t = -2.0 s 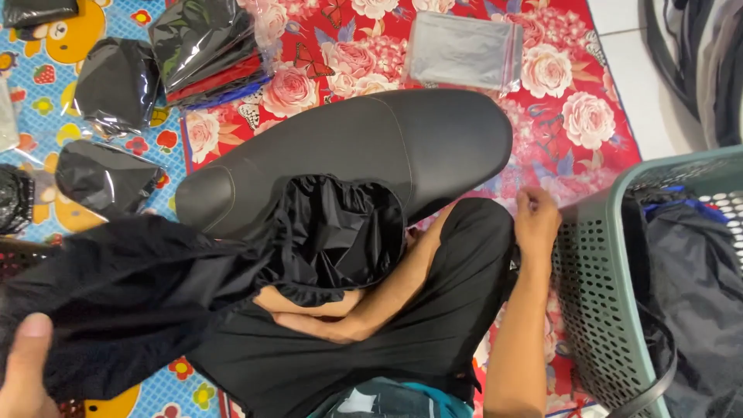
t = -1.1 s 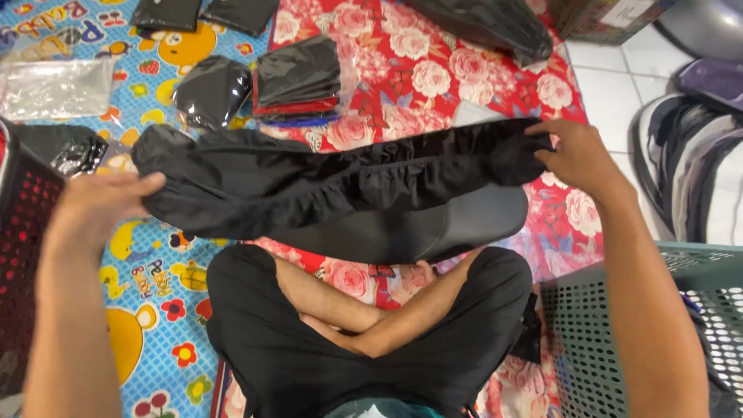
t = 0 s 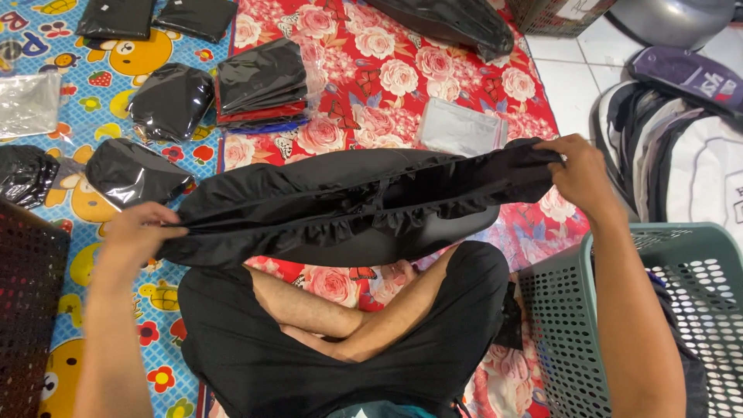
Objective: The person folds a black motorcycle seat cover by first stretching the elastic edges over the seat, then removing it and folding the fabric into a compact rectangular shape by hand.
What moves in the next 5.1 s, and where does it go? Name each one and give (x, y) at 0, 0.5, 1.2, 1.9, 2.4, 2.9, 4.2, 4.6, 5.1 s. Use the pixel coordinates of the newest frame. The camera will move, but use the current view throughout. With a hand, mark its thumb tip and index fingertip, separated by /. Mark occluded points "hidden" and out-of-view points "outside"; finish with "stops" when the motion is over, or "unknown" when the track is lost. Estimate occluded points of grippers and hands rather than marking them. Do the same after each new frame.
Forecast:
black elastic seat cover: (354, 207) (301, 173) (320, 228) (347, 233) (360, 207) (355, 136) (369, 183) (375, 177) (376, 182)
left hand: (184, 232)/(183, 220) (67, 167)/(67, 128) (99, 221)/(103, 232) (150, 236)/(143, 235) (168, 187)/(167, 184) unknown
right hand: (557, 168)/(536, 149) (558, 150)/(535, 143) (534, 185)/(540, 190) (534, 188)/(543, 187) (542, 155)/(542, 144) (596, 135)/(603, 126) (503, 238)/(506, 229) (417, 213)/(416, 207) (384, 219)/(381, 216)

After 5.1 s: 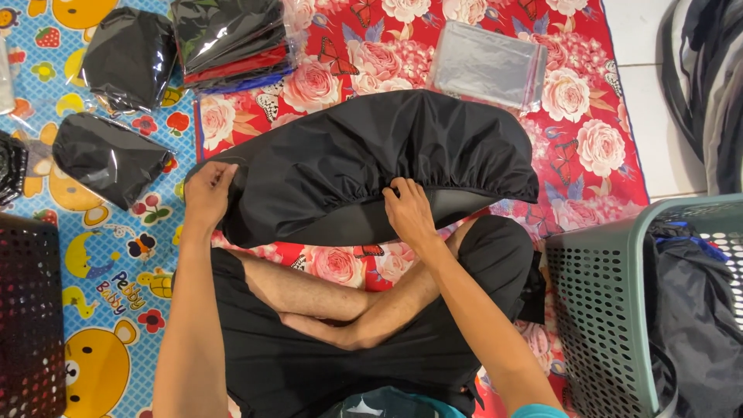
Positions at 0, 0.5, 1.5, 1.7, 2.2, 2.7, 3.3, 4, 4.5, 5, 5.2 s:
black elastic seat cover: (377, 151) (375, 151) (376, 154) (379, 153) (372, 158) (371, 161) (371, 163) (387, 167) (382, 264) (262, 331) (271, 331)
left hand: (234, 168)/(235, 169) (253, 162)/(246, 158) (216, 152)/(218, 166) (220, 187)/(222, 207) (215, 204)/(204, 214) (230, 241)/(204, 227) (231, 260)/(193, 237) (262, 265)/(253, 242) (126, 266)/(122, 259) (110, 294)/(110, 280) (110, 295)/(107, 282)
right hand: (389, 195)/(386, 193) (388, 197)/(384, 191) (386, 202)/(381, 193) (387, 202)/(385, 199) (388, 205)/(386, 201) (397, 204)/(393, 198) (529, 187)/(533, 188) (556, 173)/(566, 176) (593, 271)/(575, 267) unknown

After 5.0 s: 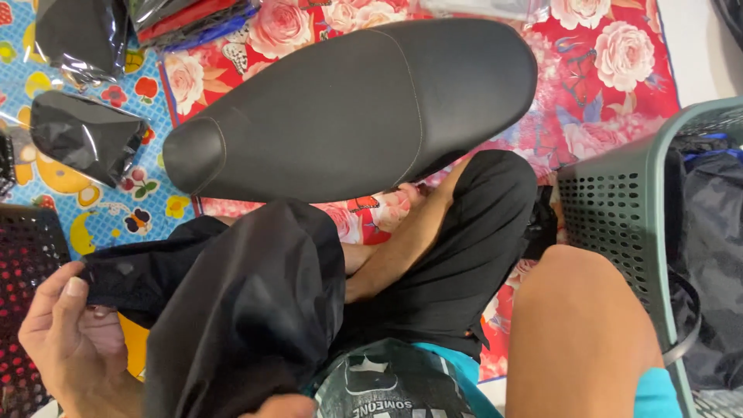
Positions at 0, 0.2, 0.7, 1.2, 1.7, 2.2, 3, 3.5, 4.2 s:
black elastic seat cover: (250, 302) (259, 300) (266, 200) (298, 181) (332, 181) (353, 179) (343, 131) (342, 138) (325, 132)
left hand: (79, 281)/(79, 268) (82, 282)/(77, 270) (83, 285)/(49, 269) (52, 264)/(47, 245) (66, 234)/(79, 221) (97, 224)/(96, 221) (159, 95)/(160, 104) (166, 95)/(174, 105) (134, 94)/(145, 113)

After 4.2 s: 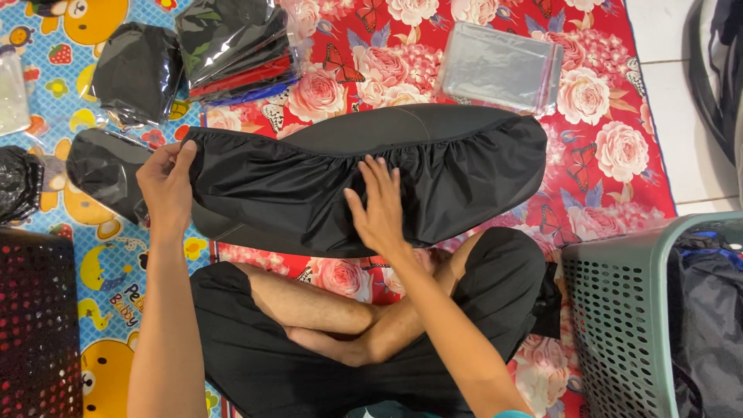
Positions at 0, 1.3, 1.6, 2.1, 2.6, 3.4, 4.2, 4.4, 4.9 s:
black elastic seat cover: (354, 192) (423, 182) (424, 187) (423, 189) (427, 190) (430, 191) (426, 194) (423, 194) (416, 196)
left hand: (189, 143)/(194, 159) (384, 229)/(372, 206) (354, 252)/(348, 236) (362, 258)/(352, 257) (372, 155)/(361, 162) (384, 191)/(376, 180) (368, 161)/(366, 161) (365, 158)/(361, 160) (366, 159)/(358, 160)
right hand: (347, 191)/(358, 164) (437, 151)/(435, 157) (445, 140)/(448, 141) (462, 139)/(452, 142) (469, 140)/(457, 140) (471, 179)/(467, 174) (465, 152)/(465, 152) (458, 142)/(456, 142) (453, 145)/(455, 146)

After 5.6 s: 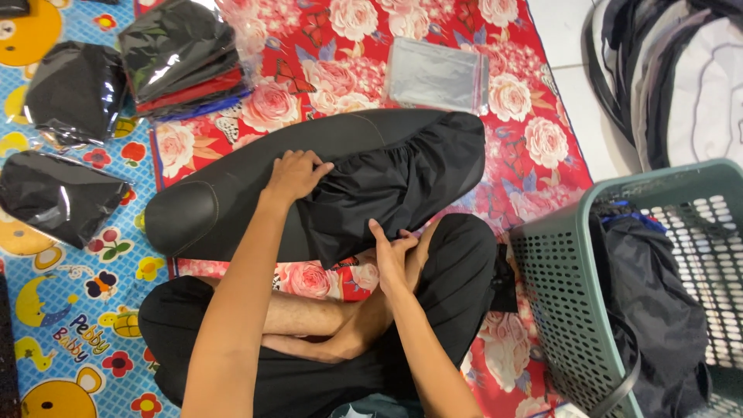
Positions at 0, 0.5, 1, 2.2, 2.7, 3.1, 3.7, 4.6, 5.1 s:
black elastic seat cover: (381, 192) (364, 186) (311, 182) (311, 184) (311, 180) (321, 178) (317, 177) (318, 183) (303, 212)
left hand: (331, 163)/(318, 166) (303, 161)/(296, 171) (258, 217)/(260, 230) (272, 231)/(277, 242) (272, 229)/(281, 242) (289, 237)/(274, 237) (277, 227)/(270, 238) (284, 240)/(269, 248) (240, 250)/(232, 251)
right hand: (373, 222)/(400, 233) (362, 217)/(398, 224) (333, 221)/(365, 213) (311, 148)/(331, 152) (321, 147)/(325, 144) (270, 246)/(267, 210) (284, 268)/(277, 241) (269, 210)/(264, 170) (268, 227)/(272, 184)

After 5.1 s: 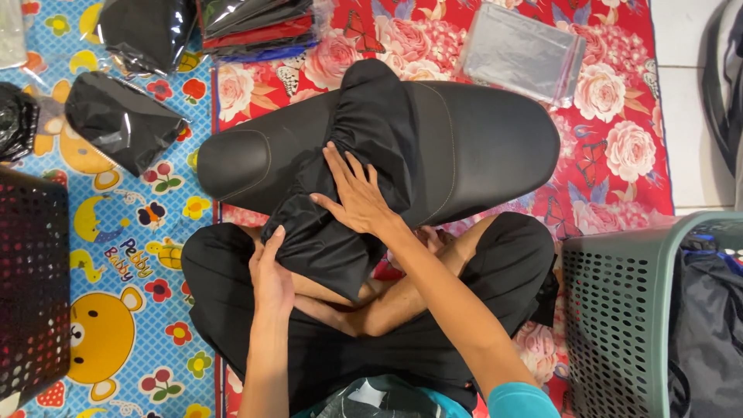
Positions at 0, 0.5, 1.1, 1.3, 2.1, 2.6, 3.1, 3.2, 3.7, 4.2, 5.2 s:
black elastic seat cover: (351, 186) (341, 191) (351, 173) (394, 155) (446, 145) (448, 148) (446, 148) (444, 148) (394, 146) (382, 153) (379, 159)
left hand: (285, 217)/(274, 214) (307, 222)/(256, 230) (294, 211)/(278, 197) (319, 169)/(306, 152) (448, 159)/(450, 108) (444, 145)/(445, 109) (449, 151)/(443, 114) (445, 153)/(441, 116) (398, 165)/(405, 139) (351, 106)/(346, 112) (351, 105)/(333, 105)
right hand: (312, 195)/(322, 150) (376, 90)/(398, 77) (412, 68)/(430, 42) (485, 57)/(496, 30) (565, 94)/(564, 88) (575, 102)/(575, 94) (573, 92)/(565, 80) (557, 91)/(549, 78) (398, 109)/(408, 80) (376, 198)/(384, 151) (414, 195)/(414, 192)

